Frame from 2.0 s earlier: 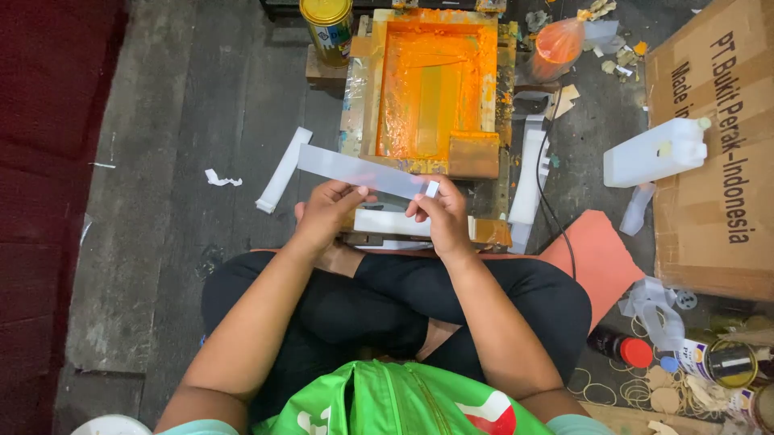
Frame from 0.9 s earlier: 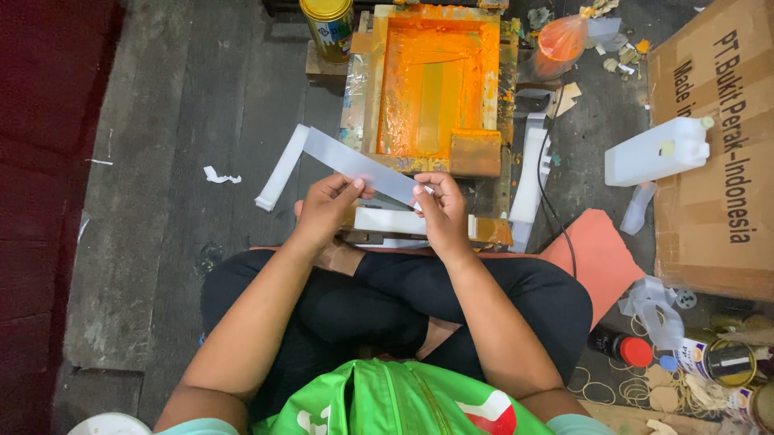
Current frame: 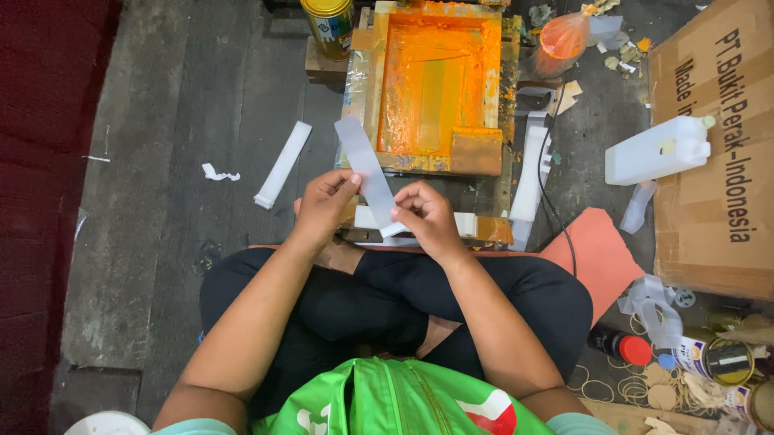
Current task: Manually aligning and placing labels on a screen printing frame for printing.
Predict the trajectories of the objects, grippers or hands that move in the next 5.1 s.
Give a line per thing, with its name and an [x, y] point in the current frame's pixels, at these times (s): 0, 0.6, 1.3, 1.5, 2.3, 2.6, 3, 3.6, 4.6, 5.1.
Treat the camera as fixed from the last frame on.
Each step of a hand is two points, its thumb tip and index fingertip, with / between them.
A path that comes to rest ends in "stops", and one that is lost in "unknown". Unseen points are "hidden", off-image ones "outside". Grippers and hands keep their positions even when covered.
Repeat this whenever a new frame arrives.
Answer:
translucent white label strip: [370, 176] [383, 168] [401, 209] [407, 220] [423, 156] [430, 151] [432, 148] [425, 146] [421, 179] [421, 179]
wooden printing screen with orange ink: [435, 87] [435, 87] [431, 84] [433, 81] [446, 39] [446, 32] [441, 33] [443, 34] [444, 36] [445, 48]
left hand: [357, 175]/[365, 181] [376, 198]/[377, 182] [382, 229]/[390, 209] [383, 238]/[395, 221] [411, 163]/[415, 144] [410, 161]/[405, 137] [446, 215]/[436, 182] [444, 209]/[429, 174] [419, 149]/[390, 102] [410, 143]/[386, 97]
right hand: [392, 209]/[394, 200] [397, 208]/[396, 195] [446, 182]/[443, 126] [449, 176]/[443, 128] [465, 105]/[479, 80] [466, 106]/[477, 83] [468, 107]/[478, 83] [468, 108]/[476, 86] [467, 110]/[473, 88] [462, 130]/[471, 100]

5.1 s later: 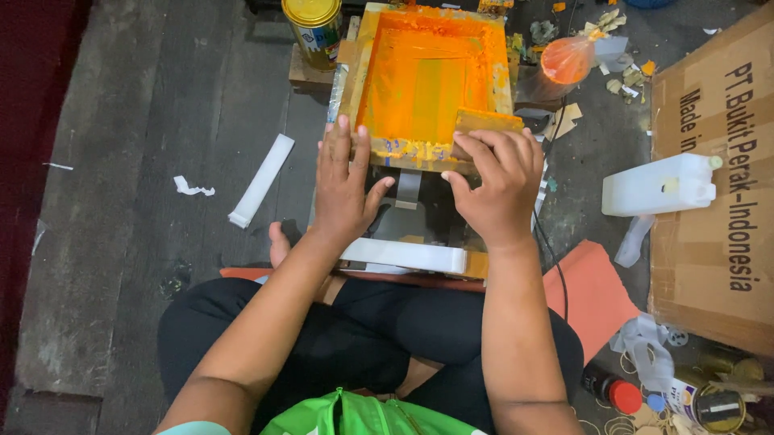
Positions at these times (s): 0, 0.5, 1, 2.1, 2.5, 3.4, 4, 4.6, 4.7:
wooden printing screen with orange ink: [429, 82] [426, 103] [426, 107] [425, 106] [426, 107] [422, 125] stops
small wooden squeegee: [487, 128] hidden hidden hidden hidden [427, 208] [421, 139] [417, 141] [418, 158]
left hand: [392, 177]/[364, 128] [386, 195]/[382, 163] [387, 200]/[385, 167] [387, 199]/[384, 169] [393, 204]/[382, 173] [395, 236]/[361, 172] [393, 196]/[360, 144] [391, 167]/[366, 116] [390, 187]/[365, 135]
right hand: [448, 167]/[457, 139] [438, 201]/[435, 157] [433, 209]/[436, 152] [433, 213]/[437, 146] [433, 223]/[423, 161] [431, 204]/[416, 182] [443, 147]/[421, 133] [427, 151]/[415, 123] [424, 163]/[415, 134]

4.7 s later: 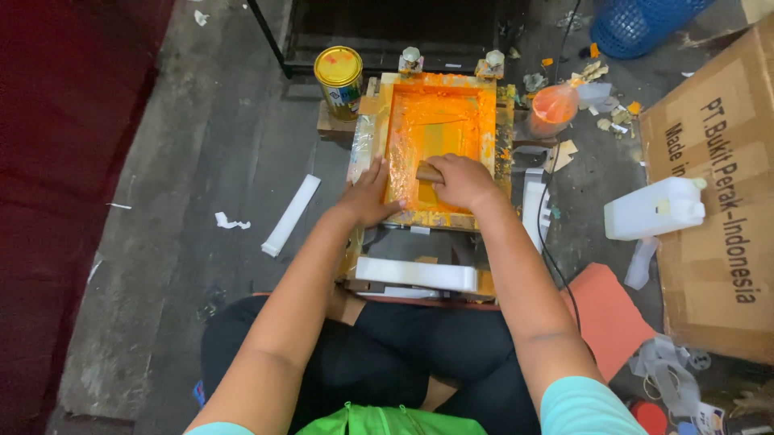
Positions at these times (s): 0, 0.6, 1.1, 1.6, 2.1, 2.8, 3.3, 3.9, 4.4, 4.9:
small wooden squeegee: [432, 173] [432, 194] [433, 142] [431, 171] [427, 203] [434, 149] [424, 187] [423, 165] [429, 148] [422, 203]
left hand: [408, 205]/[385, 163] [405, 243]/[381, 202] [413, 169]/[393, 137] [408, 191]/[387, 155] [396, 230]/[383, 199] [405, 162]/[391, 136] [400, 198]/[383, 167] [404, 205]/[382, 174] [407, 168]/[383, 139] [403, 225]/[378, 190]
right hand: [436, 183]/[428, 161] [437, 204]/[428, 191] [444, 152]/[431, 136] [427, 182]/[427, 154] [431, 213]/[427, 211] [443, 161]/[433, 137] [429, 201]/[423, 175] [435, 178]/[419, 163] [438, 162]/[428, 138] [431, 209]/[418, 199]

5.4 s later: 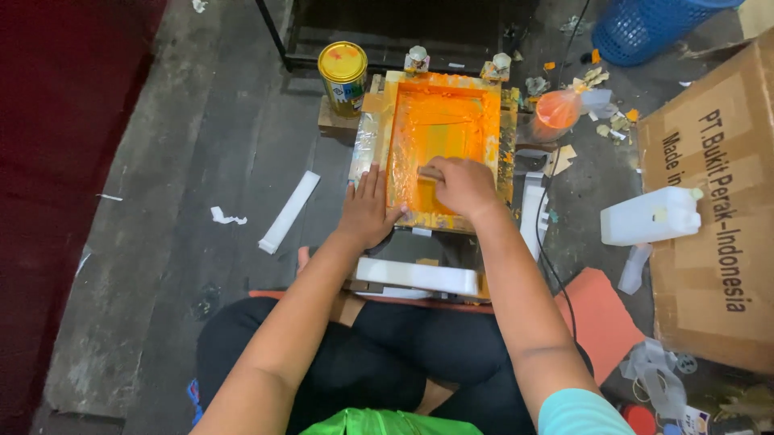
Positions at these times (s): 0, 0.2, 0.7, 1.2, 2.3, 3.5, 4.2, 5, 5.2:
wooden printing screen with orange ink: [439, 147] [439, 142] [436, 145] [438, 158] [436, 153] [433, 157] [442, 154] [458, 138] [459, 130]
small wooden squeegee: [431, 173] [434, 140] [424, 176] [425, 222] [428, 220] [468, 234] [505, 180] stops
left hand: [408, 205]/[383, 173] [410, 179]/[386, 149] [407, 206]/[382, 169] [407, 240]/[379, 206] [396, 239]/[376, 201] [380, 246]/[372, 220] [381, 238]/[374, 217] [382, 231]/[383, 227] [419, 241]/[423, 217]
right hand: [441, 185]/[430, 170] [449, 160]/[435, 141] [433, 188]/[424, 165] [431, 220]/[420, 210] [433, 221]/[424, 207] [468, 241]/[471, 206] [460, 238]/[463, 196] [459, 209]/[480, 180] [464, 199]/[491, 172]

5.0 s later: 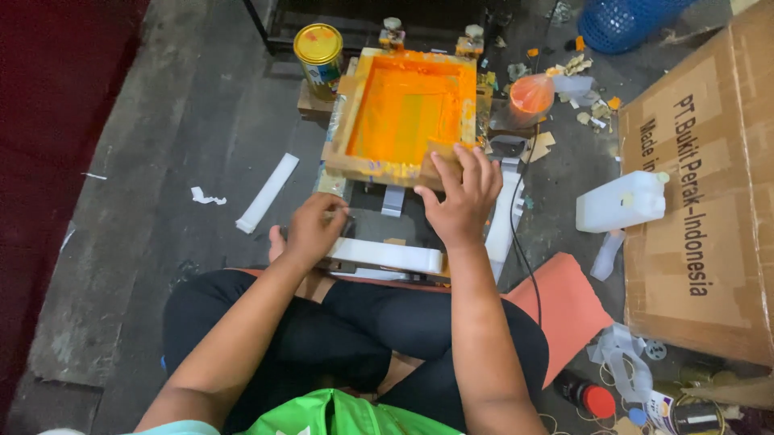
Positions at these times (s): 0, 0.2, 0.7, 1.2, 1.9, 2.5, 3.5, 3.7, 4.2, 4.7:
translucent white label strip: [393, 199] [393, 199] [396, 193] [371, 213] [394, 221] [423, 236] [420, 232] [417, 230] [404, 223] [395, 212]
wooden printing screen with orange ink: [410, 115] [411, 106] [419, 109] [413, 116] [388, 128] stops
left hand: [344, 210]/[346, 206] [381, 220]/[386, 197] [388, 220]/[385, 219] [335, 221]/[344, 216] [326, 214]/[331, 211] [356, 228]/[357, 209] [351, 224]/[349, 198] [346, 219]/[344, 197] [332, 209]/[329, 186] [324, 205]/[320, 186]
right hand: [417, 188]/[434, 158] [421, 178]/[444, 150] [424, 179]/[446, 151] [419, 191]/[438, 161] [405, 218]/[399, 176] [363, 230]/[359, 204] [363, 227]/[359, 211] [366, 225]/[362, 210] [377, 215]/[371, 202] [401, 203]/[391, 192]

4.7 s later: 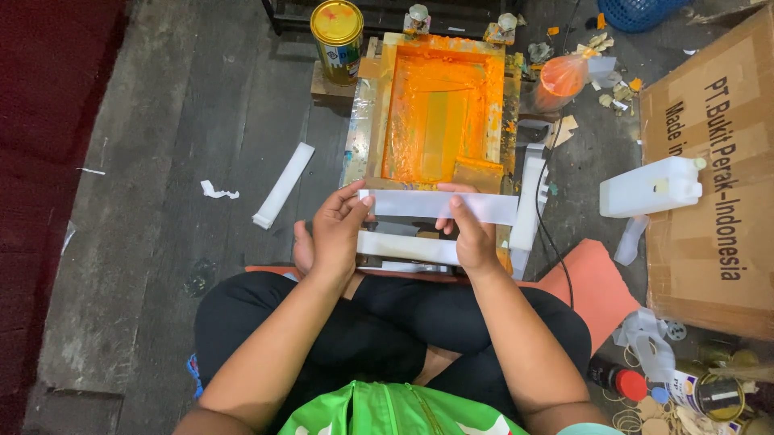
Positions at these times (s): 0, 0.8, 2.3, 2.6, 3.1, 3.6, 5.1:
translucent white label strip: [438, 205] [415, 199] [386, 190] [376, 200] [350, 220] [352, 222] [406, 185]
left hand: [368, 201]/[360, 181] [345, 192]/[336, 175] [332, 186]/[348, 163] [382, 204]/[387, 184] [408, 226]/[407, 215] [410, 218]/[402, 216] [346, 187]/[343, 182]
right hand: [456, 198]/[440, 185] [467, 196]/[449, 183] [453, 200]/[444, 183] [441, 205]/[432, 189] [410, 227]/[399, 210] [414, 227]/[403, 208] [472, 190]/[473, 180]

